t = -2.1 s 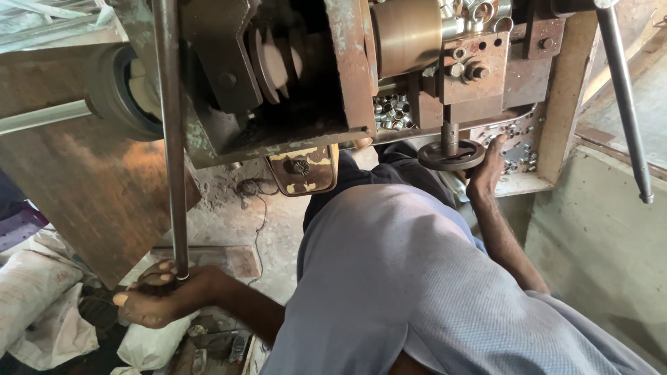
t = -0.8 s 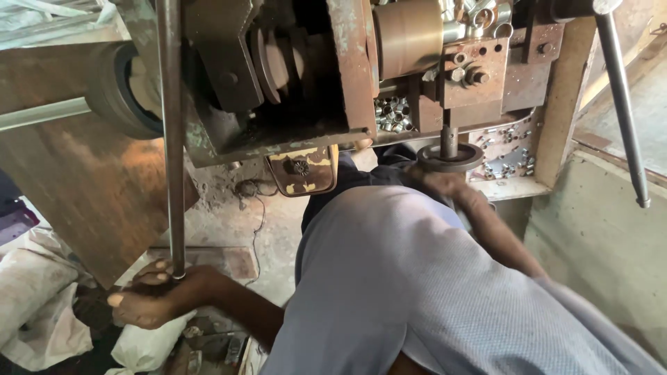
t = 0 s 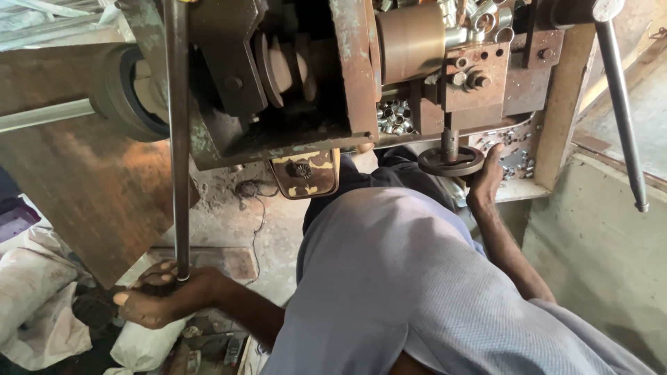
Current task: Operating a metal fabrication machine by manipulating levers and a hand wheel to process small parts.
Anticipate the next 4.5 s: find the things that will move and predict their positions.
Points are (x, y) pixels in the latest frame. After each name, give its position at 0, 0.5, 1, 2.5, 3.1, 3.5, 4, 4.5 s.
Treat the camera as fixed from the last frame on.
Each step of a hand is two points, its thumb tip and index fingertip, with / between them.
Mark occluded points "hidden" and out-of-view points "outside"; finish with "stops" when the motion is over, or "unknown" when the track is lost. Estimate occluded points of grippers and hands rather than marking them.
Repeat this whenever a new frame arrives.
left hand: (151, 284)/(115, 295) (158, 270)/(129, 299) (162, 268)/(119, 297) (164, 272)/(126, 304) (164, 268)/(131, 293) (171, 271)/(134, 301) (162, 269)/(121, 301) (165, 275)/(125, 295)
right hand: (503, 146)/(466, 149) (504, 143)/(461, 149) (470, 172)/(461, 170) (504, 146)/(467, 150) (420, 165)/(426, 162) (424, 181)/(421, 168) (466, 180)/(455, 185) (497, 154)/(465, 155)

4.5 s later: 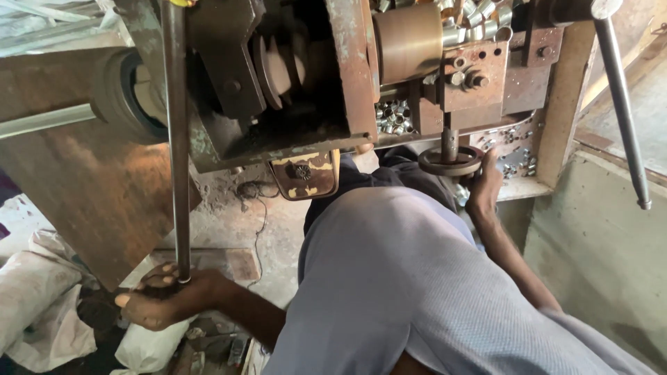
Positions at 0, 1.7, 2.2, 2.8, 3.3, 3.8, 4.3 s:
left hand: (163, 275)/(123, 296) (156, 277)/(124, 300) (153, 281)/(125, 294) (152, 284)/(117, 299) (157, 275)/(126, 296) (181, 270)/(141, 304) (150, 286)/(117, 299)
right hand: (496, 152)/(464, 153) (449, 173)/(435, 176) (472, 160)/(453, 168) (503, 141)/(465, 147) (433, 164)/(432, 167) (434, 170)/(427, 160) (449, 162)/(447, 152)

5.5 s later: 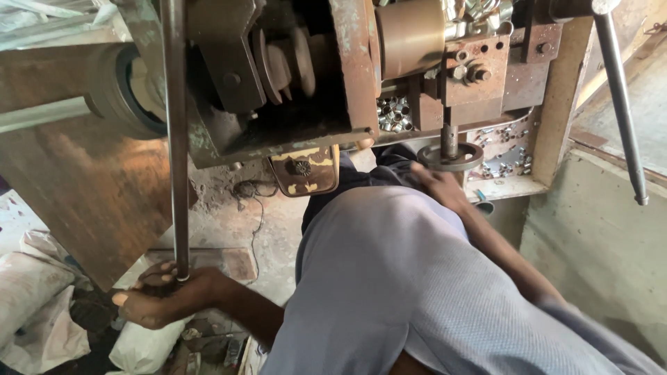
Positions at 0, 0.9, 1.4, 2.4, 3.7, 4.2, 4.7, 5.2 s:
long metal lever: (178, 142) (176, 139) (178, 139) (181, 141) (180, 139) (179, 137) (178, 135) (194, 141)
left hand: (153, 279)/(119, 295) (150, 298)/(113, 293) (150, 288)/(115, 293) (162, 276)/(123, 295) (154, 275)/(118, 291) (146, 298)/(132, 281) (163, 261)/(123, 288) (184, 264)/(149, 302)
right hand: (428, 164)/(425, 172) (431, 173)/(420, 177) (473, 156)/(448, 159) (437, 158)/(433, 165) (444, 167)/(432, 173) (504, 137)/(466, 143) (435, 157)/(435, 155) (449, 160)/(432, 151)

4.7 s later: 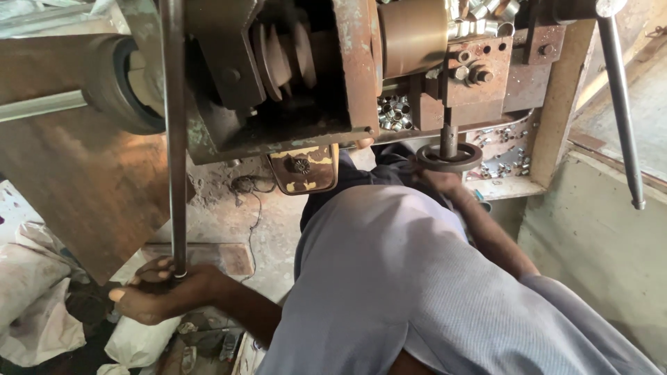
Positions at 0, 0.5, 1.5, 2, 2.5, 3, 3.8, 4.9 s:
long metal lever: (176, 140) (192, 146) (176, 141) (176, 141) (177, 140) (173, 140) (176, 142) (176, 147)
left hand: (159, 266)/(119, 293) (181, 269)/(145, 307) (155, 271)/(118, 296) (158, 268)/(117, 298) (162, 267)/(120, 296) (146, 274)/(109, 296) (162, 269)/(120, 297) (162, 272)/(121, 305)
right hand: (433, 161)/(433, 160) (447, 165)/(430, 156) (498, 147)/(465, 151) (501, 144)/(461, 150) (460, 174)/(452, 168) (435, 172)/(428, 164) (506, 148)/(468, 148) (436, 180)/(427, 184)

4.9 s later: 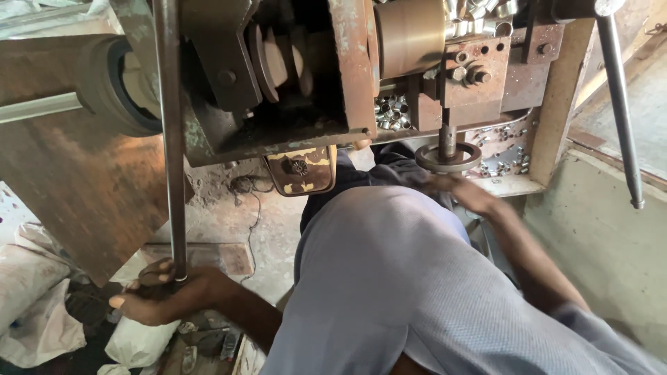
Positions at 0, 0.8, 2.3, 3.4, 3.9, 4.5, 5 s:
right hand: (437, 175)/(427, 179) (431, 164)/(435, 157) (451, 167)/(447, 156) (494, 148)/(461, 150) (500, 139)/(460, 143) (465, 170)/(455, 169) (432, 168)/(428, 154)

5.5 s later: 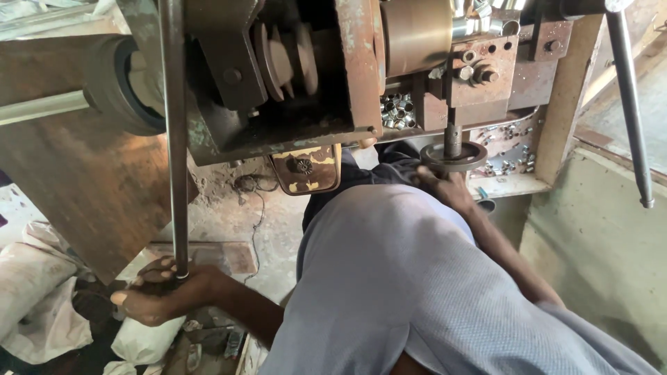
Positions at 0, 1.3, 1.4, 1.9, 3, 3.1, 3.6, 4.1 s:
right hand: (439, 165)/(434, 159) (464, 169)/(458, 163) (455, 178)/(443, 173) (431, 170)/(422, 171) (507, 137)/(468, 142) (502, 142)/(466, 148) (465, 170)/(457, 166) (425, 169)/(426, 158)

